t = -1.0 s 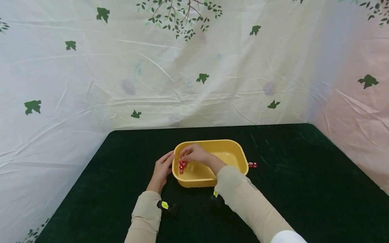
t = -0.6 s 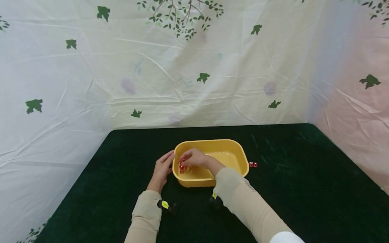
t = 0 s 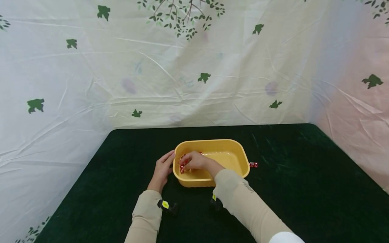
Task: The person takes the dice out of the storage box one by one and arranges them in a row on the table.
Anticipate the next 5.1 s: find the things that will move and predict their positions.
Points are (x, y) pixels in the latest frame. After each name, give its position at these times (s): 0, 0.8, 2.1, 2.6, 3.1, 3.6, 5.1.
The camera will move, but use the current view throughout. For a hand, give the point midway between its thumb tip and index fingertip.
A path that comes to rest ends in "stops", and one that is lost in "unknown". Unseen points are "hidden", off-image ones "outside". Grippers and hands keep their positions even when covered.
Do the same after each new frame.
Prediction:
red die with white dots: (182, 167) (183, 170) (195, 152) (210, 142) (229, 140) (249, 141) (261, 163)
right hand: (182, 167) (182, 169) (195, 151) (210, 143) (229, 139) (249, 140) (261, 161)

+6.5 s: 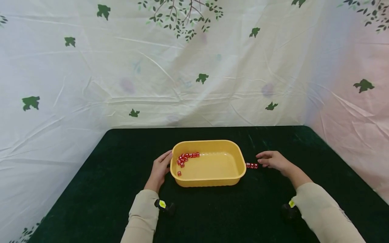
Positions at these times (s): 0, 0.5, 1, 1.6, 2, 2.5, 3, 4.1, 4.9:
right hand: (258, 158) (255, 146) (243, 133) (222, 134) (206, 139) (193, 146) (183, 158) (179, 171) (180, 173)

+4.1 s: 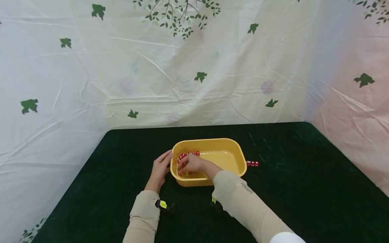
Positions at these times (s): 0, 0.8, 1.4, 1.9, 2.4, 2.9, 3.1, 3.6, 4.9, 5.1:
red die with white dots: (179, 172) (181, 173) (181, 168) (193, 156) (210, 143) (231, 135) (239, 134) (256, 140) (262, 162) (262, 162)
right hand: (179, 171) (180, 173) (181, 168) (193, 155) (209, 144) (230, 135) (239, 134) (256, 138) (262, 160) (262, 160)

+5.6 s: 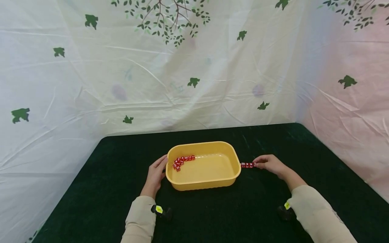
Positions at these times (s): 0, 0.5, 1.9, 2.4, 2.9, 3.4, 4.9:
right hand: (255, 163) (253, 163) (235, 135) (215, 136) (196, 142) (185, 150) (177, 166)

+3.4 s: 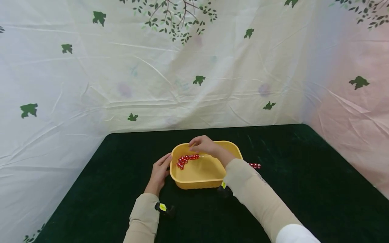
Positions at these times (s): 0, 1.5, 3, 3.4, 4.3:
red die with white dots: (182, 167) (182, 166) (183, 158) (191, 150) (223, 137)
right hand: (190, 148) (182, 164) (183, 157) (191, 151) (224, 137)

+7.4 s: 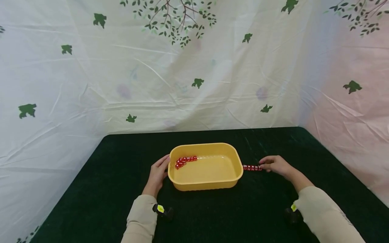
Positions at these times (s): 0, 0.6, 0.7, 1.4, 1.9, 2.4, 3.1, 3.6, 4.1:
right hand: (261, 163) (254, 142) (250, 139) (222, 132) (204, 139) (195, 148) (192, 155) (194, 157) (195, 160)

